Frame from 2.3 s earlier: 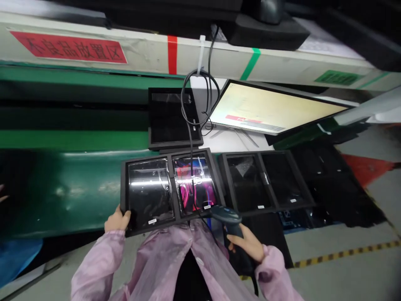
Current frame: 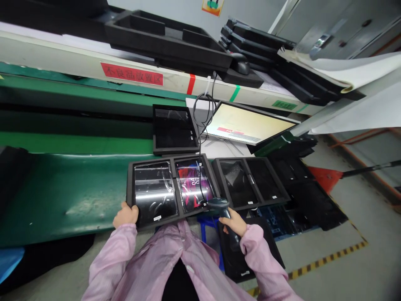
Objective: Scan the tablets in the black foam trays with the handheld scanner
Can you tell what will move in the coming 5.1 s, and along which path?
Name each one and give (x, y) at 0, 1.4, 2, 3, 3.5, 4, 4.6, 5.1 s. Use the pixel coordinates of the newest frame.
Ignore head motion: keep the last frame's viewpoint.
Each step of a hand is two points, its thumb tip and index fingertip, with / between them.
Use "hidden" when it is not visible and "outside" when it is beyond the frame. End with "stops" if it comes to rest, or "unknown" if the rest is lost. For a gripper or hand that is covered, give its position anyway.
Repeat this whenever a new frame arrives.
handheld barcode scanner: (224, 216) (183, 228) (179, 231) (192, 216) (215, 223) (255, 223) (307, 199) (295, 200)
foam tray with one dark and one lit tablet: (174, 189) (174, 187) (173, 189) (172, 190) (158, 196) (204, 190) (260, 184) (260, 182)
left hand: (133, 205)/(127, 207) (133, 205)/(128, 206) (134, 204)/(128, 207) (134, 204)/(129, 204) (116, 196)/(116, 198) unknown
right hand: (220, 218)/(220, 212) (177, 231)/(178, 221) (171, 233)/(174, 225) (188, 218)/(191, 210) (214, 222)/(211, 214) (253, 227)/(247, 214) (305, 197)/(301, 193) unknown

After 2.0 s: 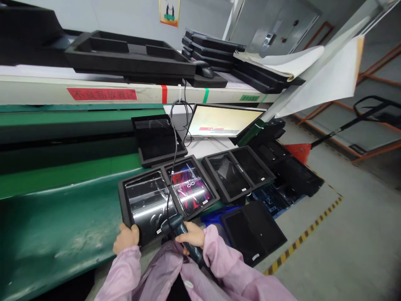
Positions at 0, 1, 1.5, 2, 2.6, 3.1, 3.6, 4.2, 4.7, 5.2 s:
handheld barcode scanner: (184, 236) (194, 217) (215, 217) (249, 206) (288, 172) (279, 175) (267, 180) (226, 201) (221, 204) (219, 204)
foam tray with one dark and one lit tablet: (169, 196) (168, 198) (156, 207) (201, 189) (251, 167) (250, 167) (242, 166) stops
left hand: (132, 223)/(126, 227) (132, 223)/(126, 225) (110, 221)/(110, 222) unknown
right hand: (177, 240)/(178, 231) (189, 220)/(191, 211) (215, 216)/(211, 210) (249, 210)/(242, 200) (285, 171)/(281, 169) unknown

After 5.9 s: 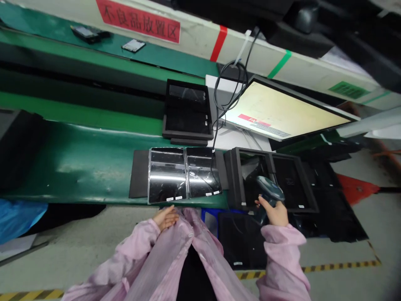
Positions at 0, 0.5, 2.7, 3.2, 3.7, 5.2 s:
handheld barcode scanner: (268, 196) (265, 176) hidden (266, 173) stops
black tablet with white labels: (204, 172) (204, 175) hidden hidden hidden (188, 125)
black two-compartment foam tray: outside outside outside (134, 43) (160, 165) (188, 114)
left hand: (174, 202)/(175, 208) (200, 191)/(199, 195) unknown
right hand: (258, 196)/(262, 197) (265, 175)/(268, 175) outside (201, 182)/(192, 179) (180, 206)/(175, 204) (213, 134)/(218, 124)

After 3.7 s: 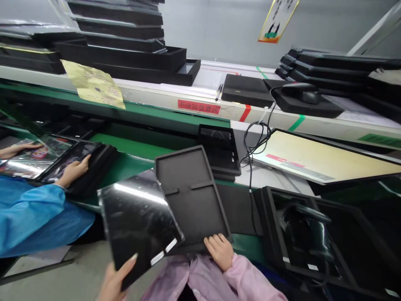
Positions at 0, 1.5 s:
black two-compartment foam tray: (191, 196) (212, 157)
right hand: (209, 244)/(203, 241) (240, 173)/(244, 164)

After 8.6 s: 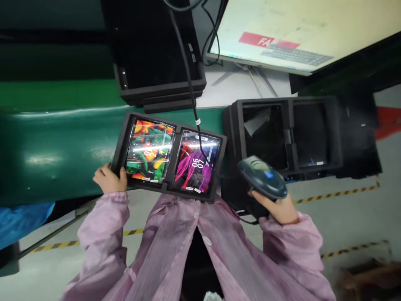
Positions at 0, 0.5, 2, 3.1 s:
handheld barcode scanner: (264, 182) (221, 206) (223, 190) (220, 139)
foam tray with two lit tablets: (172, 156) (173, 156) (175, 155) (140, 177)
left hand: (124, 169)/(112, 165) (122, 162)/(114, 162) (129, 173)/(126, 176) (90, 200)/(93, 198)
right hand: (248, 197)/(259, 173) (220, 209)/(218, 211) (216, 192)/(227, 181) (168, 176)/(170, 162)

